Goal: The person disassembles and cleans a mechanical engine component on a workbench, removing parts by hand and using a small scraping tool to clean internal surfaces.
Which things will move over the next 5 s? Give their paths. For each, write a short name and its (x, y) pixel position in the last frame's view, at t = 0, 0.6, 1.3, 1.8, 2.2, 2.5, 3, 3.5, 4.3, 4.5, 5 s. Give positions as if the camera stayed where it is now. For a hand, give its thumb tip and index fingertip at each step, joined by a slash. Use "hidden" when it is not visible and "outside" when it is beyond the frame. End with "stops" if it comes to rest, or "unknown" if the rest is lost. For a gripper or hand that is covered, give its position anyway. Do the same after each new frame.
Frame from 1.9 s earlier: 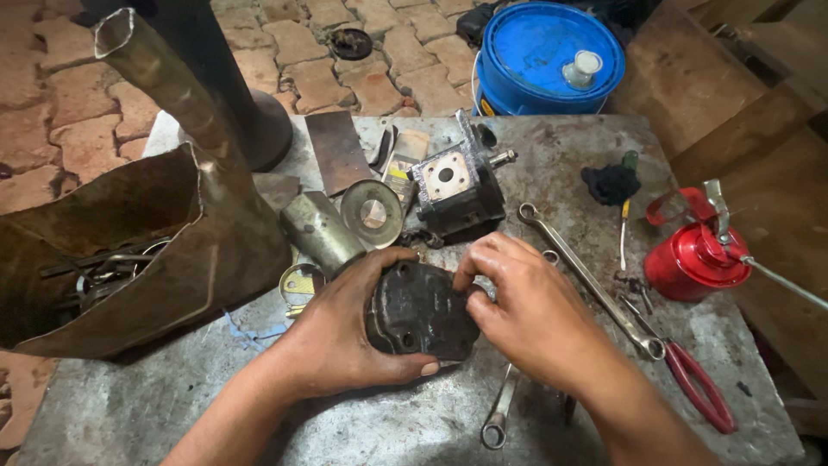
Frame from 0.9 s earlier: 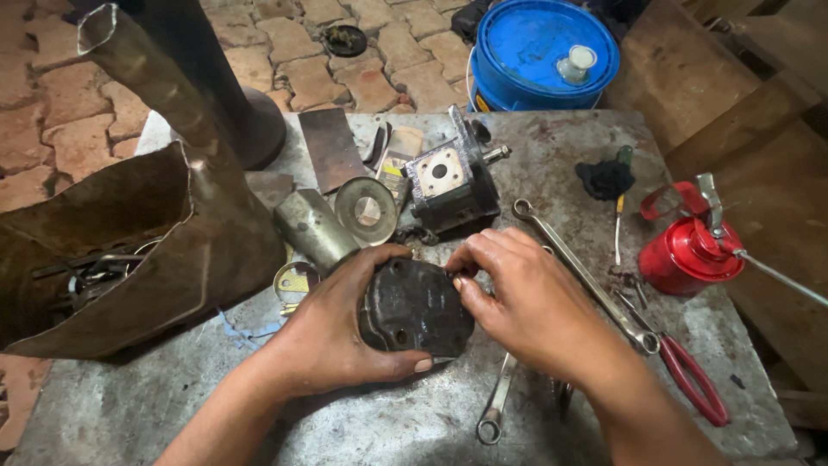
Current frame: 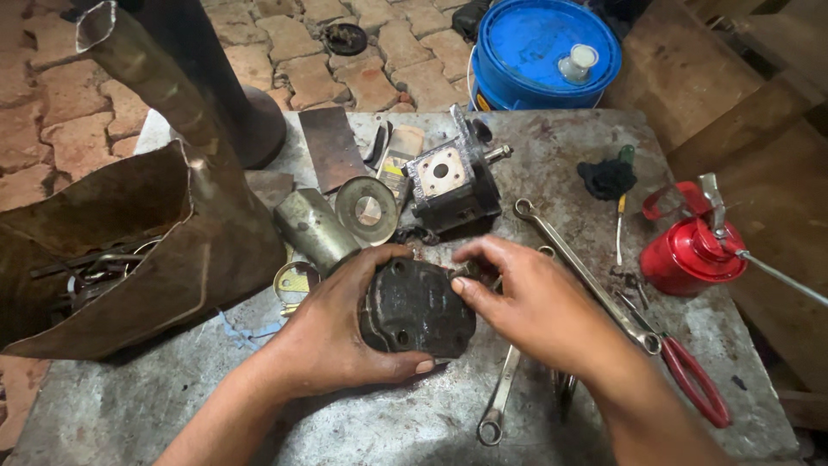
rounded dark pump end cover: (422, 308) (421, 306) (420, 306) (425, 314) (467, 335) (486, 321) (488, 398) (437, 441) (448, 435) (448, 435) (422, 432)
long steel bolt: (461, 272) (459, 270) (575, 362) hidden hidden hidden hidden (568, 381) stops
left hand: (422, 368)/(406, 250) (421, 367)/(403, 252) (418, 364)/(403, 253) (416, 369)/(400, 254) (414, 364)/(402, 257) (415, 363)/(401, 256) (414, 364)/(400, 253) (415, 364)/(398, 253) (415, 383)/(387, 234) (411, 384)/(381, 235) (407, 382)/(387, 242)
right hand: (461, 292)/(461, 259) (466, 281)/(470, 268) (561, 316)/(566, 294) (446, 392)/(448, 269) (439, 380)/(422, 270) (491, 330)/(469, 273) (488, 369)/(477, 332) (443, 419)/(430, 381) (486, 368)/(498, 335) (472, 399)/(480, 337) outside/(436, 399)

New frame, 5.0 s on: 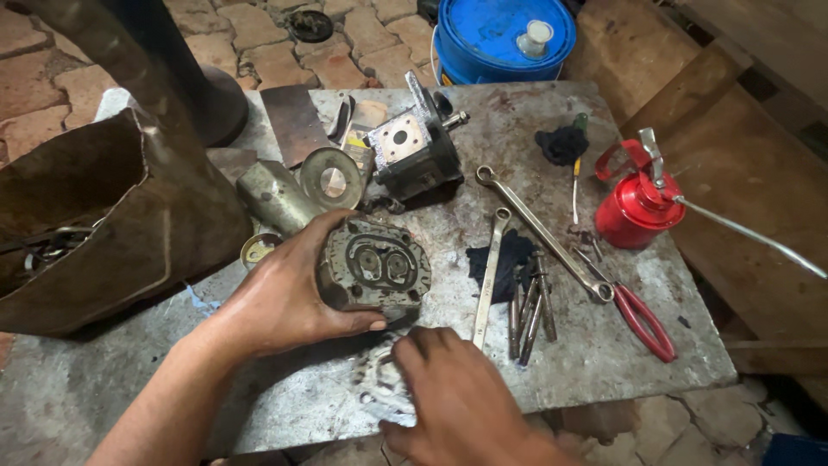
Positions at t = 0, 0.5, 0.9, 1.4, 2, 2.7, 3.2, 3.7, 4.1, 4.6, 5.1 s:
metal gear pump body with shaft: (373, 272) (372, 273) (372, 278) (349, 281) (338, 288) (347, 291) (362, 300) (416, 303) (441, 305) (494, 274) (479, 279)
rounded dark pump end cover: (395, 383) (297, 398) stops
dark rectangular pump flange plate: hidden hidden hidden (304, 291) (291, 287) (302, 290) (309, 303) (345, 324) (363, 322) (300, 316) (248, 327)
left hand: (377, 332)/(353, 203) (374, 329)/(353, 214) (368, 339)/(355, 217) (267, 197)/(338, 197) (265, 207)/(330, 215) (289, 236)/(324, 232) (291, 237)/(332, 238) (389, 395)/(336, 240) (401, 375)/(367, 253) (334, 373)/(296, 241) (272, 372)/(219, 268)
right hand: (394, 433)/(407, 353) (314, 447)/(311, 408) (395, 338)/(418, 221) (372, 338)/(362, 215) (354, 352)/(351, 229) (358, 359)/(346, 237) (375, 347)/(364, 234) (440, 353)/(419, 240) (460, 352)/(447, 233) (515, 300)/(503, 198) (499, 307)/(485, 202)

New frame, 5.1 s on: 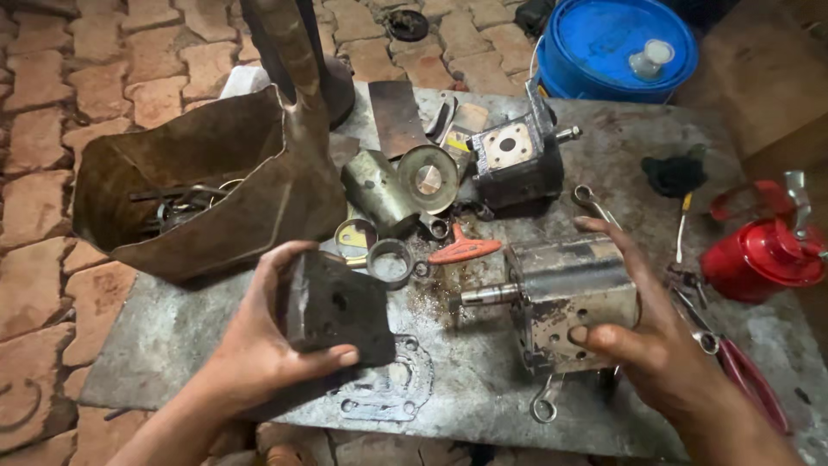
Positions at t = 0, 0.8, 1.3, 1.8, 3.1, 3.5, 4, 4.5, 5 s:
metal gear pump body with shaft: (572, 304) (560, 290) (572, 286) (566, 290) (544, 309) (507, 349) (469, 360) (476, 344) (489, 304)
dark rectangular pump flange plate: (339, 311) (273, 301) (264, 308) (271, 312) (259, 316) stops
left hand: (351, 358)/(313, 248) (268, 352)/(234, 241) (257, 357)/(224, 259) (258, 360)/(223, 259) (367, 441)/(369, 320) (465, 443)/(431, 293) (457, 432)/(448, 293) (475, 410)/(438, 280) (482, 368)/(457, 233)
right hand: (596, 339)/(586, 225) (575, 318)/(570, 223) (593, 304)/(579, 249) (596, 312)/(567, 234) (573, 333)/(551, 257) (526, 370)/(520, 264) (481, 419)/(504, 291) (489, 400)/(503, 337) (496, 344)/(506, 307)

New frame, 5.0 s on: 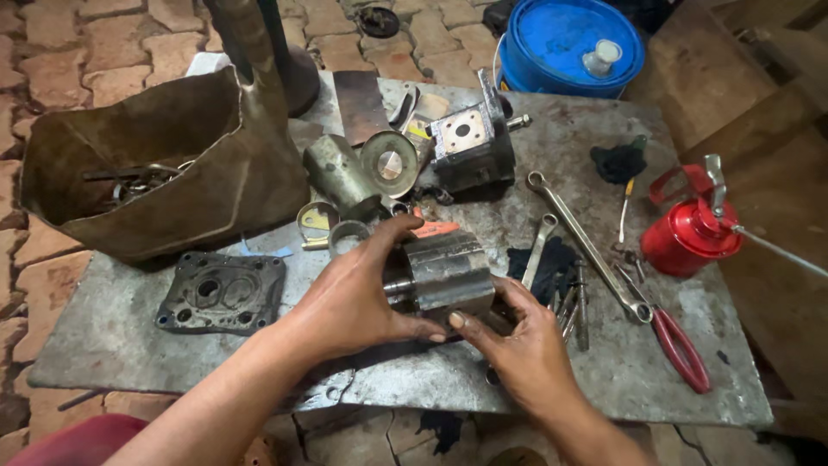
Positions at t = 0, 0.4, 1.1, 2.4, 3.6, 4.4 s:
metal gear pump body with shaft: (448, 281) (450, 280) (443, 287) (470, 313) (447, 327) (453, 321)
left hand: (439, 338)/(416, 213) (434, 335)/(416, 223) (360, 209)/(410, 235) (447, 376)/(436, 258) (431, 389)/(414, 271) (430, 390)/(405, 266)
right hand: (454, 320)/(465, 286) (455, 315)/(470, 275) (486, 224)/(441, 225) (464, 385)/(506, 261) (445, 389)/(486, 267) (457, 389)/(498, 266)

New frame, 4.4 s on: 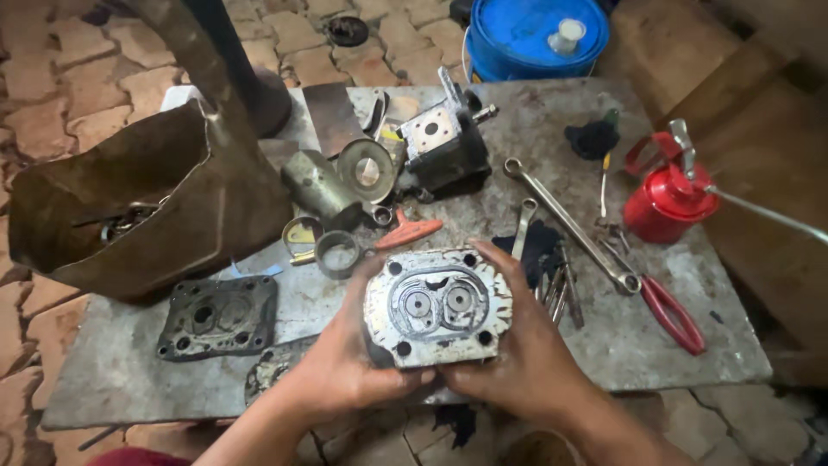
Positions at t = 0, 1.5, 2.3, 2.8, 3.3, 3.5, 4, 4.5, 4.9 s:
metal gear pump body with shaft: (436, 311) (435, 309) (445, 303) (444, 302) (439, 292) (433, 288) (374, 286) (312, 324) (318, 342)
left hand: (419, 379)/(388, 263) (425, 371)/(402, 258) (433, 364)/(402, 252) (432, 366)/(413, 252) (429, 297)/(427, 257) (412, 264)/(429, 248) (369, 322)/(353, 244) (319, 385)/(280, 275) (328, 399)/(271, 283)
right hand: (445, 375)/(475, 251) (437, 365)/(473, 261) (448, 365)/(484, 264) (448, 357)/(481, 263) (448, 314)/(460, 264) (444, 290)/(445, 262) (386, 329)/(411, 240) (325, 385)/(357, 264) (320, 402)/(352, 275)

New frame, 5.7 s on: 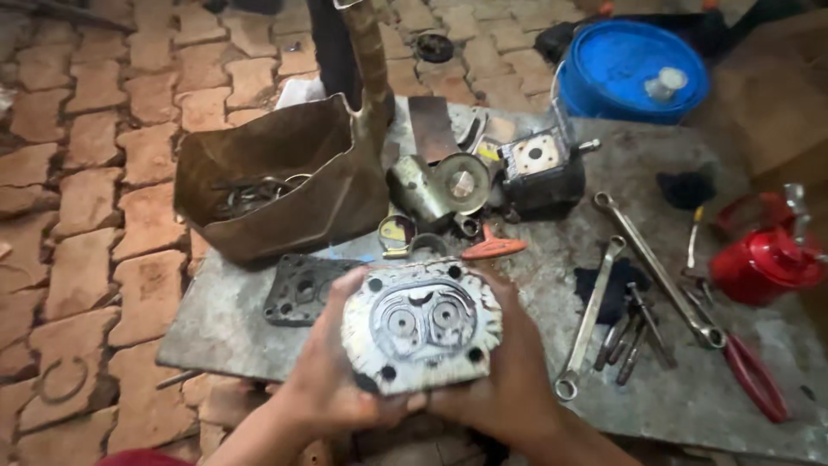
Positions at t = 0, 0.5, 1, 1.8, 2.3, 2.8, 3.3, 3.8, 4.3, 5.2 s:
metal gear pump body with shaft: (420, 328) (422, 312) (433, 291) (510, 310) (513, 318) (500, 314) (493, 309) (500, 339) (564, 275) (545, 294)
rounded dark pump end cover: (351, 351) (351, 351) (351, 351) (351, 351) (351, 351) (351, 351) (359, 353) (368, 356) (376, 358) (467, 336)
left hand: (416, 396)/(371, 269) (414, 383)/(367, 255) (422, 324)/(406, 255) (485, 344)/(467, 283) (493, 348)/(473, 272) (479, 340)/(460, 268) (463, 359)/(464, 259) (450, 376)/(449, 278) (396, 417)/(399, 310) (472, 379)/(452, 266)
right hand: (418, 387)/(467, 273) (417, 372)/(472, 252) (438, 322)/(461, 255) (571, 294)/(499, 312) (574, 300)/(494, 324) (549, 296)/(482, 322) (548, 310)/(493, 311) (509, 393)/(544, 275) (608, 288)/(576, 266) (556, 295)/(593, 257)

